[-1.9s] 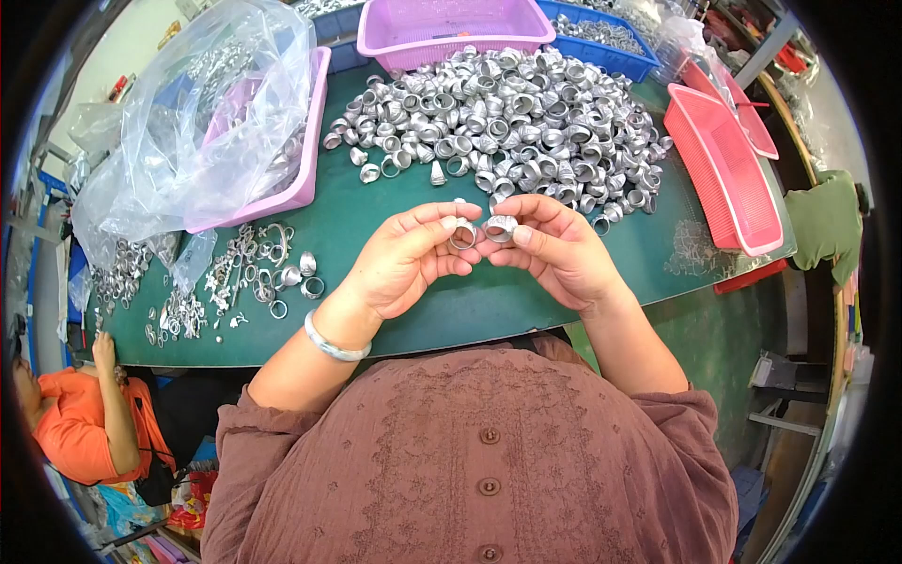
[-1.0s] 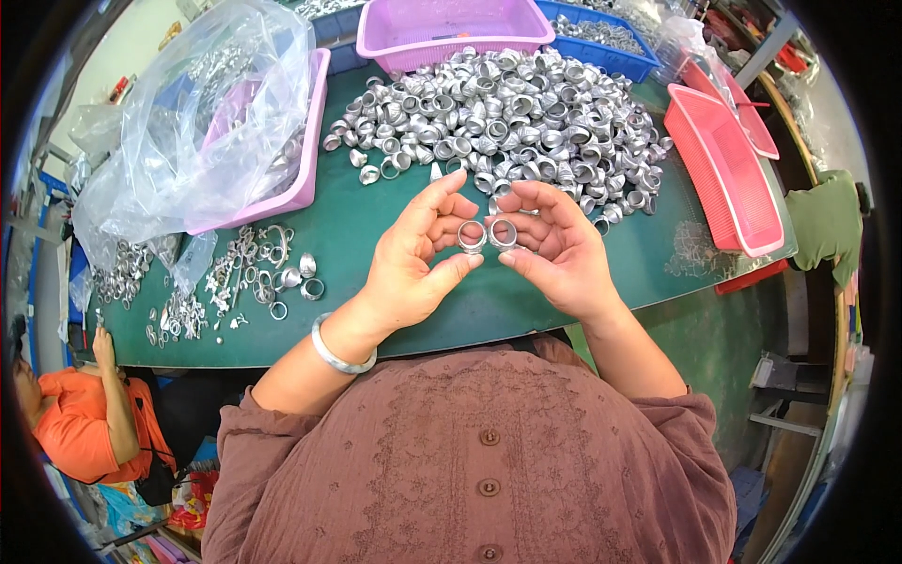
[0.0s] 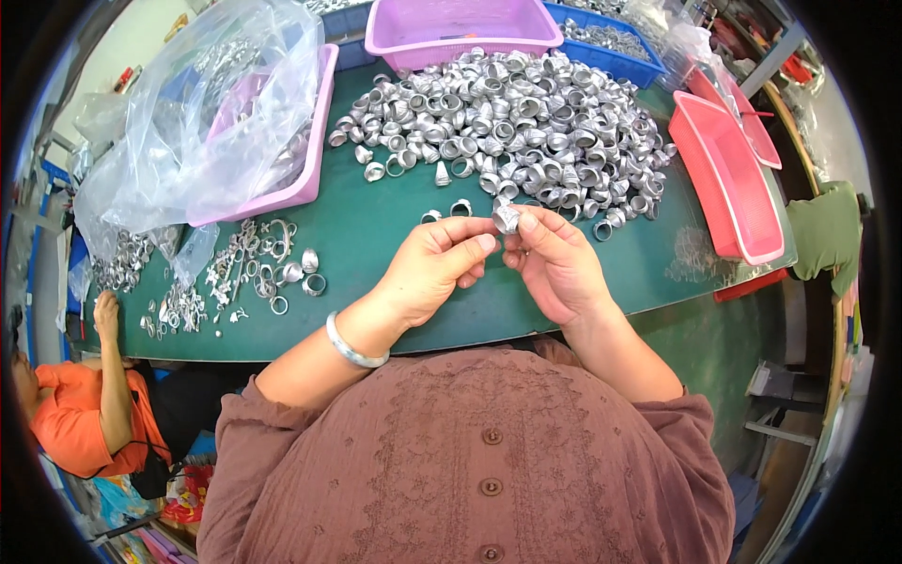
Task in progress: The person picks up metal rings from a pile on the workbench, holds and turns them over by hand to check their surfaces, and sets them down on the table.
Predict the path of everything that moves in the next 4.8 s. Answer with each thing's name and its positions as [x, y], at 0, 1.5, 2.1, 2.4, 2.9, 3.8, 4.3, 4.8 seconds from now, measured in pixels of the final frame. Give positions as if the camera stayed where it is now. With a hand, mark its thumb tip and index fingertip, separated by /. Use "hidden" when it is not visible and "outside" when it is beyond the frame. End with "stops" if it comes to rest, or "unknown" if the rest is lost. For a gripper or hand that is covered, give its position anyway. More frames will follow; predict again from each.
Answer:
silver metal ring: hidden hidden hidden hidden hidden [472, 176] [469, 193] [470, 196]
silver metal ring: hidden hidden hidden hidden hidden [505, 181] [505, 200] [506, 203]
left hand: [490, 238]/[501, 231] [494, 247]/[490, 249] [388, 173]/[398, 156] [223, 81]/[218, 60] [459, 166]/[455, 136] [467, 189]/[467, 153] [457, 200]/[477, 169] [459, 202]/[476, 170]
right hand: [528, 217]/[513, 214] [531, 231]/[501, 234] [594, 67]/[583, 76] [595, 26]/[592, 26] [487, 137]/[497, 130] [521, 179]/[524, 175] [520, 196]/[524, 194] [521, 202]/[514, 189]

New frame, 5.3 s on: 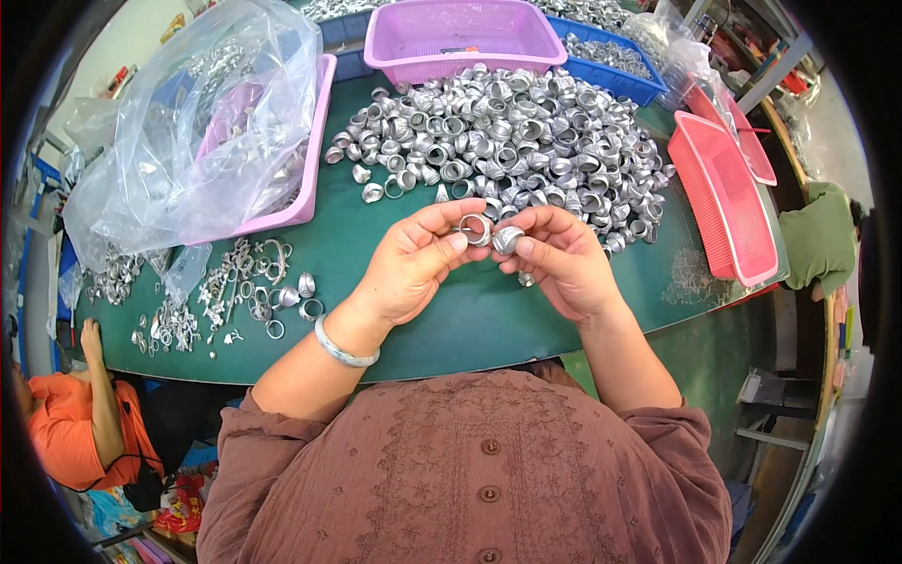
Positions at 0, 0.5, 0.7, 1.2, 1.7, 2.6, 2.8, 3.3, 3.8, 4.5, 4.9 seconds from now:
silver metal ring: [475, 228] [476, 230] [459, 224] [460, 223] [457, 221] [458, 230] [459, 230] [456, 231] [462, 243] [391, 184] hidden
silver metal ring: [507, 240] [505, 248] [503, 254] [508, 254] [510, 250] [502, 248] [502, 248] [495, 246] [492, 249] [383, 205] hidden
left hand: [464, 236]/[481, 204] [471, 243]/[483, 208] [468, 236]/[474, 200] [451, 216]/[476, 206] [438, 209]/[476, 208] [432, 204]/[484, 222] [432, 204]/[483, 224] [436, 205]/[478, 230] [448, 214]/[493, 228] [379, 168]/[401, 157] [196, 101]/[193, 79]
right hand: [523, 240]/[514, 223] [522, 250]/[515, 225] [518, 264]/[516, 219] [516, 271]/[522, 216] [514, 269]/[524, 215] [506, 265]/[516, 212] [504, 262]/[515, 212] [504, 261]/[509, 210] [498, 266]/[505, 214] [563, 213]/[567, 184] [549, 214]/[549, 181]

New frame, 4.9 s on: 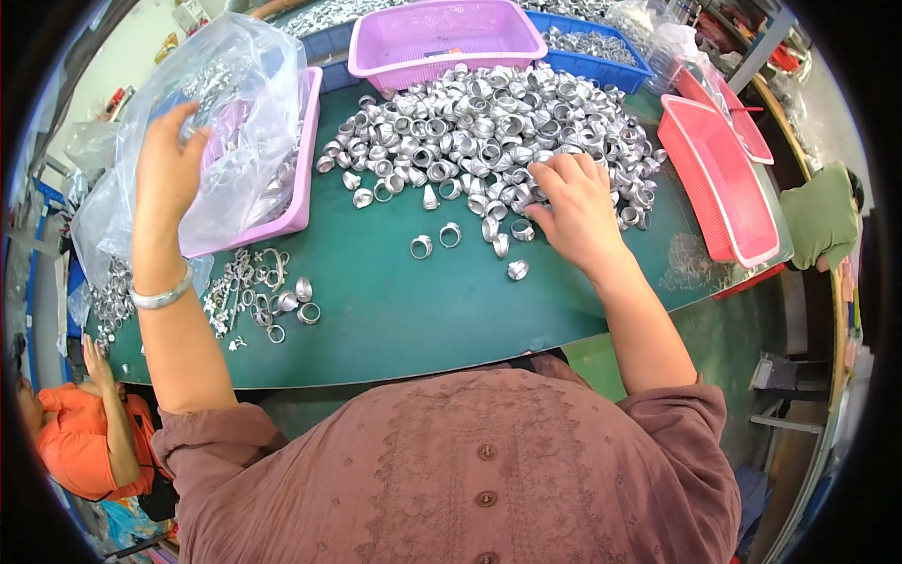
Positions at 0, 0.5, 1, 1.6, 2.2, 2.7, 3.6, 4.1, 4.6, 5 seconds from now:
silver metal ring: hidden hidden [504, 209] [473, 246] [475, 247] [471, 233] [463, 232] stops
silver metal ring: hidden hidden [527, 203] [497, 236] [497, 243] [510, 232] [504, 236] [506, 234] [513, 235] [499, 237]
left hand: [197, 117]/[193, 96] [519, 220]/[523, 176] [508, 229]/[506, 200] [478, 261]/[470, 199] [476, 268]/[469, 199] [454, 231]/[474, 210] [440, 220]/[467, 225] stops
right hand: [540, 207]/[537, 175] [541, 204]/[537, 182] [528, 219]/[531, 199] [508, 253]/[506, 212] [501, 264]/[497, 214] [523, 236]/[509, 212] [515, 247]/[501, 222] [524, 240]/[501, 219] [532, 236]/[504, 223] [513, 240]/[493, 222]

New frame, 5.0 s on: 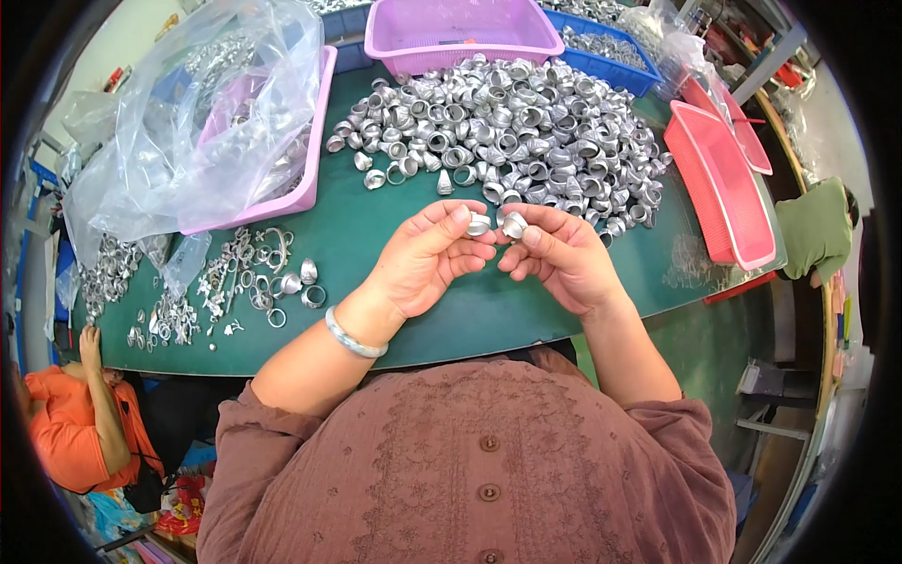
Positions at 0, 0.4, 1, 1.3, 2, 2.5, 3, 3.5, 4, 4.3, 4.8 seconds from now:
silver metal ring: [478, 224] [481, 222] [478, 235] [479, 233] [486, 232] [490, 233] [460, 259] hidden hidden hidden hidden
silver metal ring: hidden hidden hidden hidden hidden hidden hidden hidden hidden [504, 151] [519, 193]
silver metal ring: hidden hidden hidden hidden hidden hidden hidden hidden hidden [560, 181] [546, 200]
left hand: [458, 208]/[482, 208] [461, 211]/[485, 203] [489, 253]/[490, 215] [487, 250]/[492, 213] [487, 248]/[492, 198] [489, 251]/[481, 183] [459, 227]/[479, 222] [212, 83]/[213, 57] [498, 162]/[508, 131] [500, 160]/[506, 134] [505, 179]/[521, 171]
right hand: [530, 230]/[508, 211] [523, 231]/[506, 211] [511, 252]/[507, 205] [518, 247]/[510, 208] [546, 227]/[510, 212] [538, 235]/[507, 217] [494, 245]/[494, 209] [543, 150]/[544, 149] [554, 171]/[558, 160] [557, 198]/[567, 160] [552, 220]/[554, 179]

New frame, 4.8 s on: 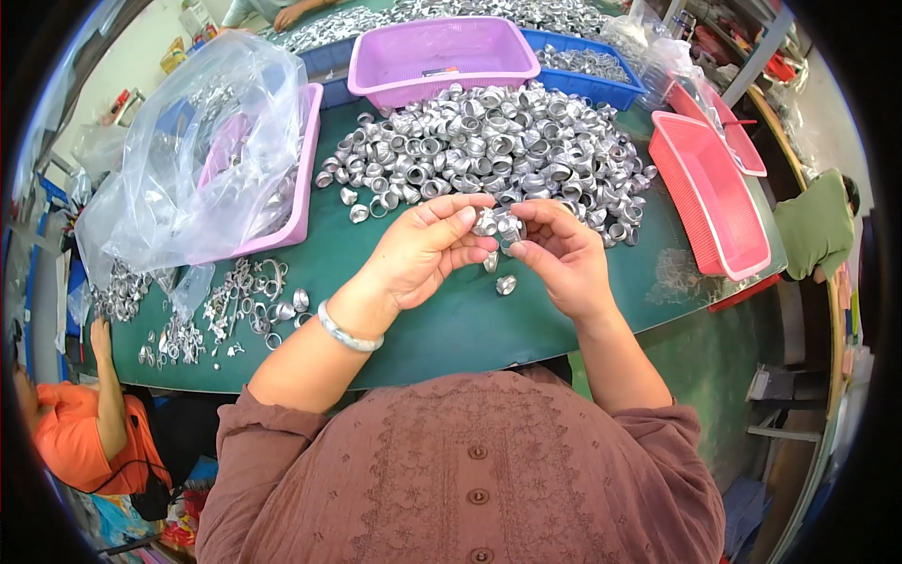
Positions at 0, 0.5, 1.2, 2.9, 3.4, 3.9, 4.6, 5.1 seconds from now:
silver metal ring: [486, 223] [470, 243] [472, 261] [453, 280] [453, 267] [461, 277] [447, 285] [449, 288]
silver metal ring: [510, 228] [495, 247] [500, 266] [493, 279] [490, 272] [500, 275] [482, 282] [482, 281]
left hand: [470, 211]/[489, 201] [458, 238]/[482, 228] [459, 259]/[484, 241] [434, 254]/[474, 263] [448, 267]/[468, 248] [466, 294]/[470, 261] [481, 297]/[482, 266] [477, 292]/[479, 271]
right hand: [518, 247]/[517, 207] [503, 267]/[497, 229] [510, 285]/[503, 243] [514, 278]/[486, 256] [500, 290]/[497, 245] [499, 292]/[518, 222] [491, 293]/[503, 237] [496, 291]/[491, 266]

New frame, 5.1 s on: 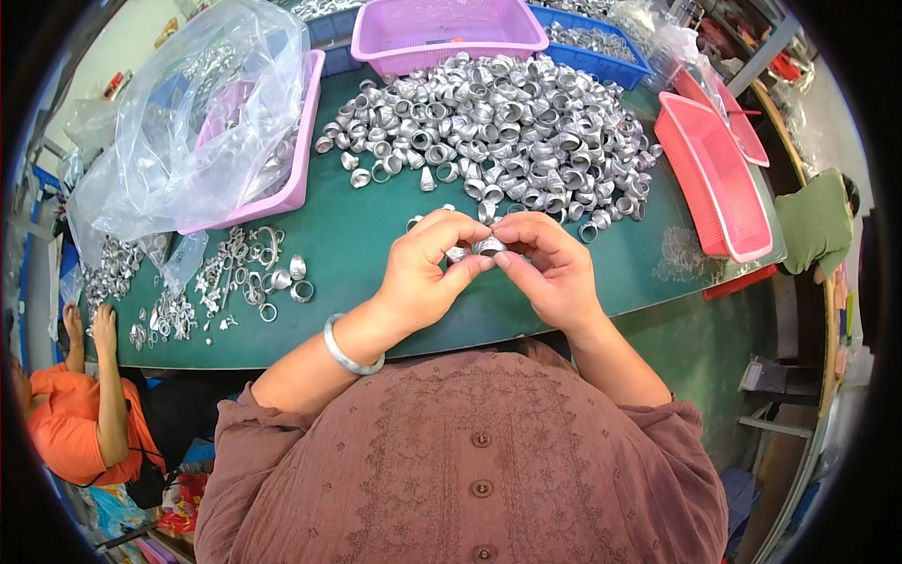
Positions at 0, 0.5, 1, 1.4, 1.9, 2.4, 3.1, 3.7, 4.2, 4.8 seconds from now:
silver metal ring: [457, 254] [456, 254] [456, 257] [442, 249] [439, 248] [447, 251] [450, 255] [452, 263] [453, 270] [457, 270]
silver metal ring: [490, 247] [490, 250] [490, 251] [486, 249] [480, 250] [480, 248] [481, 252] [481, 265] [484, 270] [496, 260]
left hand: [485, 259]/[488, 237] [484, 263]/[486, 241] [489, 266]/[489, 249] [480, 250]/[485, 239] [475, 243]/[489, 229] [479, 259]/[495, 231] [469, 262]/[500, 234] [480, 280]/[504, 238] [475, 288]/[501, 231] [477, 295]/[475, 199]
right hand: [505, 258]/[501, 232] [505, 251]/[498, 238] [505, 247]/[498, 239] [508, 241]/[500, 238] [500, 250]/[497, 231] [497, 258]/[500, 238] [494, 261]/[497, 250] [500, 261]/[498, 251] [497, 270]/[494, 256] [508, 271]/[498, 243]

